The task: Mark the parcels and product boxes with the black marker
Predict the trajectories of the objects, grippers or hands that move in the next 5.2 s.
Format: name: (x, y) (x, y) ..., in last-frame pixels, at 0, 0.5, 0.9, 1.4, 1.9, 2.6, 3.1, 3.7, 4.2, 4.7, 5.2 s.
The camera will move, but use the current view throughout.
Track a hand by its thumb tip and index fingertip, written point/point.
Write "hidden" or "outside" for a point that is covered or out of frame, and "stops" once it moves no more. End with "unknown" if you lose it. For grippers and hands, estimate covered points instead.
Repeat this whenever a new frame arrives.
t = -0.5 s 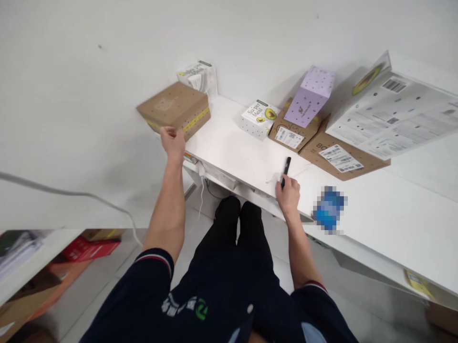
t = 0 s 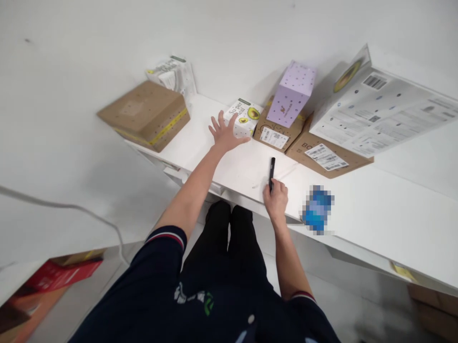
white Super Meal avocado box: (243, 117) (238, 124) (226, 168) (232, 170) (239, 172) (238, 172) (238, 173) (225, 169) (228, 171) (238, 183) (234, 182)
black marker: (271, 174) (273, 174) (273, 176) (272, 174) (272, 174) (285, 179) (310, 187) (277, 180) stops
left hand: (248, 141)/(235, 115) (250, 141)/(239, 123) (237, 195)/(222, 170) (245, 202)/(230, 179) (224, 186)/(219, 186) (227, 187)/(218, 184) (228, 189)/(218, 183) (217, 182)/(199, 161) (224, 192)/(194, 168) (221, 199)/(215, 181) (207, 195)/(202, 182)
right hand: (268, 186)/(270, 179) (269, 185)/(271, 179) (267, 182)/(276, 176) (270, 182)/(274, 182) (269, 181)/(274, 181) (283, 179)/(281, 185) (298, 181)/(296, 189) (269, 181)/(271, 185) (280, 173)/(280, 184) (266, 172)/(263, 177) (256, 191)/(257, 191)

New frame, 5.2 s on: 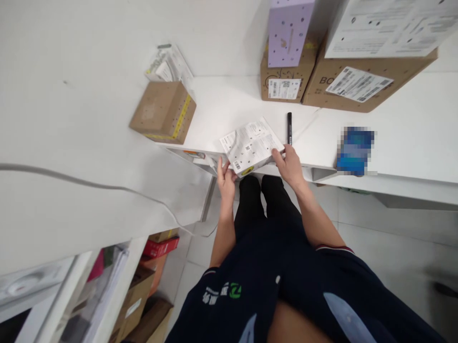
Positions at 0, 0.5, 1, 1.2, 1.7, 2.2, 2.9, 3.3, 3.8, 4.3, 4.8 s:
white Super Meal avocado box: (250, 147) (250, 147) (240, 156) (245, 156) (250, 150) (248, 143) (251, 137) (251, 130) stops
black marker: (290, 131) (290, 131) (290, 131) (290, 131) (290, 131) (290, 131) (290, 131) (288, 127) (317, 94) (282, 84) (275, 87)
left hand: (230, 166)/(222, 157) (237, 170)/(228, 161) (225, 169)/(224, 162) (227, 173)/(219, 164) (233, 167)/(224, 158) (235, 168)/(221, 157) (241, 156)/(215, 142) (244, 144)/(235, 134) (249, 142)/(239, 133) (256, 139)/(248, 127) (256, 139)/(247, 128)
right hand: (274, 149)/(276, 150) (271, 156)/(274, 151) (258, 177)/(262, 164) (267, 173)/(271, 165) (273, 165)/(276, 154) (274, 161)/(277, 151) (288, 138)/(289, 134) (288, 138)/(290, 140) (280, 91)/(279, 93) (254, 102)/(259, 111) (250, 108)/(254, 111)

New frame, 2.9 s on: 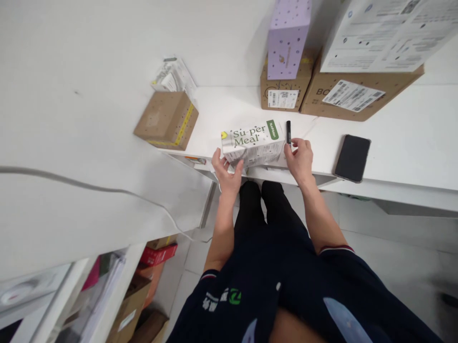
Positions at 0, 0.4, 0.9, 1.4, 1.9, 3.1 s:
white Super Meal avocado box: (252, 144) (252, 138) (254, 137) (252, 137) (251, 137) (255, 135)
black marker: (288, 136) (288, 135) (313, 108) (281, 98) (275, 100) (291, 137)
left hand: (242, 162)/(217, 149) (245, 151)/(237, 141) (249, 149)/(240, 140) (257, 146)/(249, 135) stops
right hand: (287, 146)/(289, 141) (288, 145)/(290, 147) (279, 103)/(278, 105) (254, 112)/(260, 120) (251, 117)/(255, 120) (286, 144)/(295, 144)

